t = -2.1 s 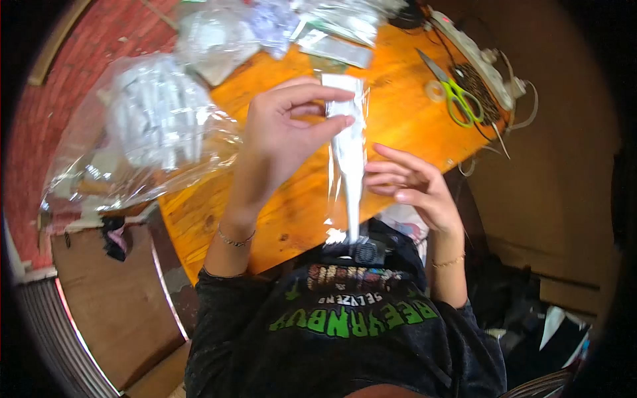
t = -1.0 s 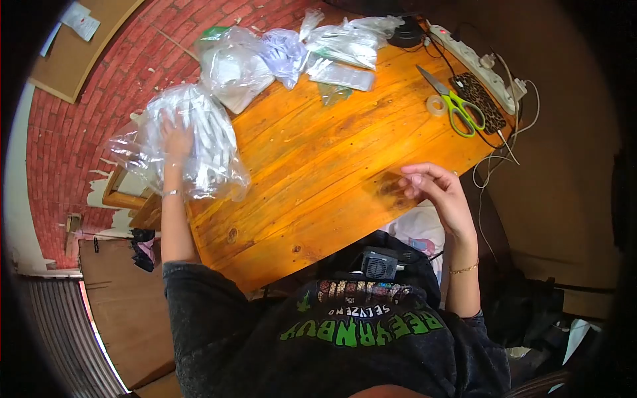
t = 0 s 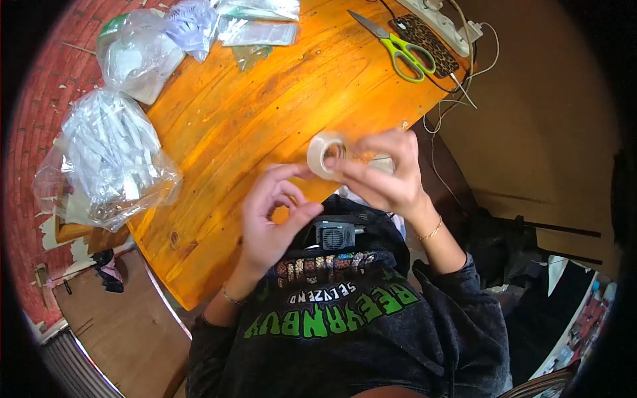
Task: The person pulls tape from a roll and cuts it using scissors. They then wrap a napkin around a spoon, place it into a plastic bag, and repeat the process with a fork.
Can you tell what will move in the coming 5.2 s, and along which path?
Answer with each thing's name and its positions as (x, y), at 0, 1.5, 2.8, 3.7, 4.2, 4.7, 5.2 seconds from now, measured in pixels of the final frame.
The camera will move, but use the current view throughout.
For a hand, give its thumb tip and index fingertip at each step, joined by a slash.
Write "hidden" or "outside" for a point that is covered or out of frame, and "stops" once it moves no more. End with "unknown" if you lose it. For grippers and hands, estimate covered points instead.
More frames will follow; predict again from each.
roll of clear tape: (327, 155) (338, 165) (344, 159) (331, 170) (327, 172) (328, 174) (336, 171)
left hand: (320, 205)/(305, 169) (331, 179)/(331, 153) (336, 173)/(337, 143) (330, 189)/(331, 179) (318, 181)/(331, 176) (326, 186)/(332, 180) (333, 191)/(340, 177)
right hand: (349, 176)/(337, 163) (365, 167)/(347, 154) (362, 169)/(347, 155) (350, 184)/(361, 148) (348, 178)/(363, 139) (350, 182)/(361, 144) (351, 182)/(351, 158)

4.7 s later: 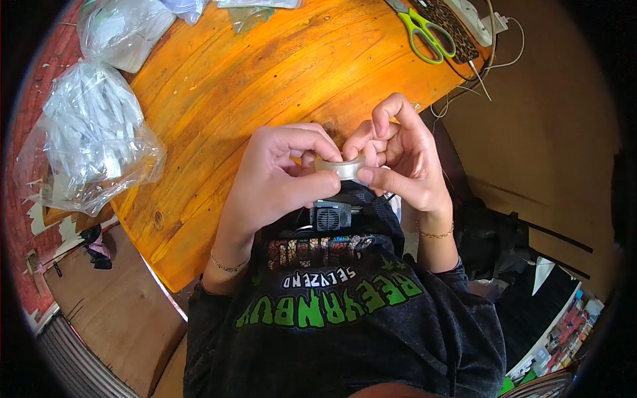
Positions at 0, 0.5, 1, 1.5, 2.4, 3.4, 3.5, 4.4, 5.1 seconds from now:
roll of clear tape: (339, 167) (347, 162) (346, 168) (343, 171) (348, 152) (380, 188) (380, 186) (388, 183) (372, 182)
left hand: (331, 176)/(339, 169) (338, 181)/(348, 165) (337, 185)/(349, 172) (334, 188)/(347, 173) (338, 166)/(353, 146) (360, 164)/(358, 158) (356, 161)/(354, 155) (359, 174)/(362, 158) (357, 165)/(353, 163)
right hand: (360, 173)/(377, 130) (360, 172)/(363, 145) (361, 179)/(362, 163) (357, 172)/(359, 164) (365, 170)/(361, 136) (374, 180)/(388, 165) (376, 185)/(389, 172) (387, 199)/(398, 189) (378, 190)/(382, 184)

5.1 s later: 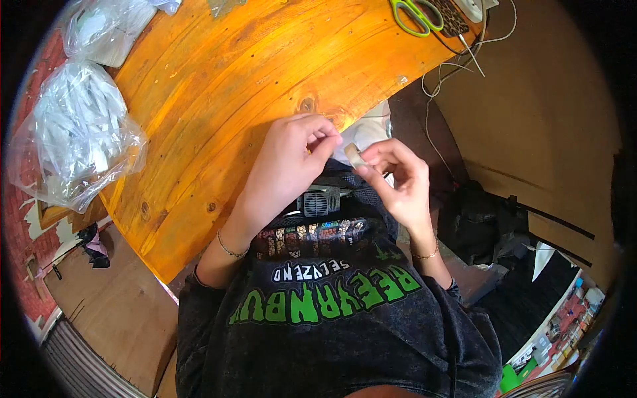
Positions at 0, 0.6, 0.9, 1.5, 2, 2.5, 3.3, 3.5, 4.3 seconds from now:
roll of clear tape: (356, 157) (357, 168) (360, 170) (360, 173) (361, 176) (361, 178) stops
green-handled scissors: (404, 3) (404, 3) (404, 3) (404, 3) (404, 3) (404, 3) outside outside (412, 132)
left hand: (338, 139)/(334, 137) (331, 127)/(325, 128) (328, 129)/(322, 127) (321, 125)/(297, 118) (328, 127)/(311, 119) (370, 203)/(363, 184) (372, 193)/(381, 186) (372, 193)/(381, 187) (375, 191)/(379, 198)
right hand: (363, 165)/(367, 159) (354, 156)/(362, 159) (358, 161)/(366, 161) (356, 162)/(365, 163) (358, 166)/(368, 162) (367, 166)/(376, 156) (407, 15)/(420, 8) (416, 7)/(426, 5) (450, 142)/(451, 123)

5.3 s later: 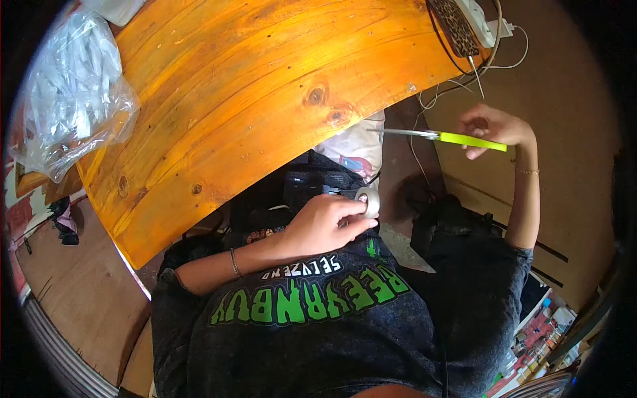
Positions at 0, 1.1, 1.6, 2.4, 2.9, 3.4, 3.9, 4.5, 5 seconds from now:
roll of clear tape: (367, 203) (370, 182) (366, 165) (369, 160) (370, 161) (370, 162) (392, 189) (396, 181) (393, 164)
green-handled scissors: (438, 136) (387, 122) (307, 111) (317, 95) (444, 139) (425, 135) (424, 117) (396, 133) (404, 119)
left hand: (369, 225)/(368, 218) (377, 201)/(365, 208) (371, 178)/(382, 166) (378, 174)/(387, 164) (376, 174)/(387, 166) (377, 175)/(387, 168) (387, 211)/(394, 200) (393, 201)/(401, 187) (394, 185)/(394, 185)
right hand: (466, 164)/(466, 145) (401, 168)/(408, 147) (361, 120)/(354, 95) (363, 111)/(368, 83) (475, 168)/(479, 140) (458, 157)/(467, 132) (446, 165)/(451, 149) (414, 180)/(418, 158) (420, 156)/(423, 139)

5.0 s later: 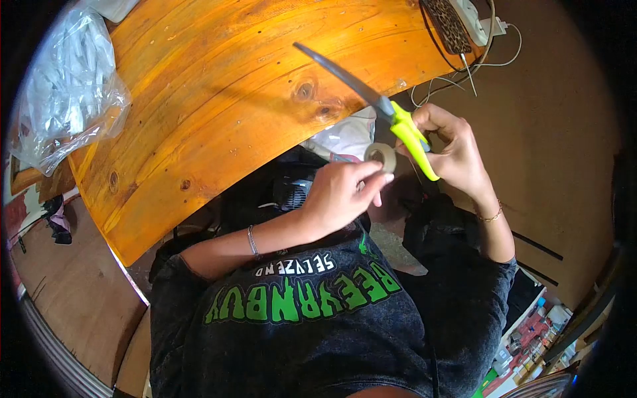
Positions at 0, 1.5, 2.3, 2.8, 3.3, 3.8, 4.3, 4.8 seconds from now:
roll of clear tape: (380, 159) (365, 147) (364, 144) (368, 150) (386, 170) (384, 165) (384, 159) (373, 145)
green-handled scissors: (390, 111) (418, 85) (421, 123) (423, 131) (413, 107) (392, 138) (400, 134) (348, 89)
left hand: (382, 180)/(382, 181) (371, 151)/(383, 154) (371, 151)/(382, 153) (373, 159)/(384, 162) (384, 192)/(391, 179) (390, 187)/(388, 184) (387, 180)/(386, 179) (382, 156)/(387, 161)
right hand: (407, 150)/(410, 133) (441, 125)/(448, 104) (453, 146)/(459, 121) (457, 151)/(464, 125) (418, 166)/(419, 140) (405, 166)/(409, 147) (415, 159)/(419, 135) (389, 109)/(386, 84)

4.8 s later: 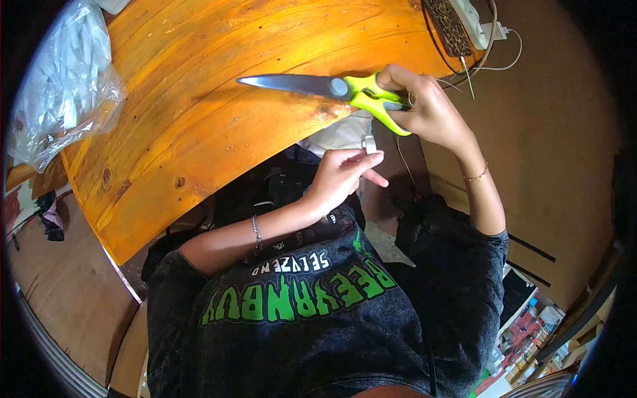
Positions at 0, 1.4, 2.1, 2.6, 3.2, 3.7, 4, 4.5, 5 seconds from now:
roll of clear tape: (369, 145) (379, 153) (377, 151) (390, 169) (394, 164) (385, 147) stops
green-handled scissors: (346, 89) (438, 90) (433, 127) (460, 124) (406, 116) (422, 110) (375, 74) (354, 62) (364, 54)
left hand: (379, 157)/(383, 162) (389, 162)/(396, 166) (387, 163)/(395, 164) (388, 192)/(394, 178) (393, 187)/(395, 174) (391, 159)/(384, 167) (395, 160)/(399, 162) (396, 149)/(395, 166) (396, 151)/(400, 156)
right hand: (388, 109)/(385, 85) (459, 131)/(456, 107) (460, 148)/(472, 132) (470, 165)/(475, 140) (410, 159)/(415, 143) (419, 143)/(429, 129) (404, 110)/(406, 88) (385, 93)/(388, 72) (390, 88)/(403, 69)

